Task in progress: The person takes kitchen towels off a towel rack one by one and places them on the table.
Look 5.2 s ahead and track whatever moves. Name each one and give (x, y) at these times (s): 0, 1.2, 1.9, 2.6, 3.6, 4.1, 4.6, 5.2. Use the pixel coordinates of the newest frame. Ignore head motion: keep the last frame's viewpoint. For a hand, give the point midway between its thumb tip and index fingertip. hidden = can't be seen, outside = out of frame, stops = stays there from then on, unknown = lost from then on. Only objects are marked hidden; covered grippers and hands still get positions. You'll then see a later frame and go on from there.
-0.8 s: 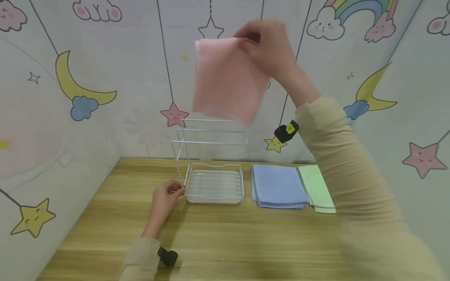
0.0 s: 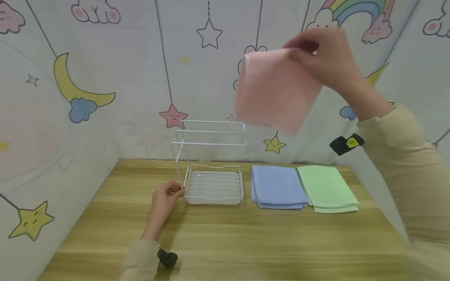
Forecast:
pink towel: (276, 90) (298, 167) (297, 210) (296, 244) (290, 238) (289, 238) (291, 239) (290, 242)
right hand: (284, 52) (299, 140) (292, 186) (290, 213) (278, 205) (277, 204) (279, 207) (278, 210)

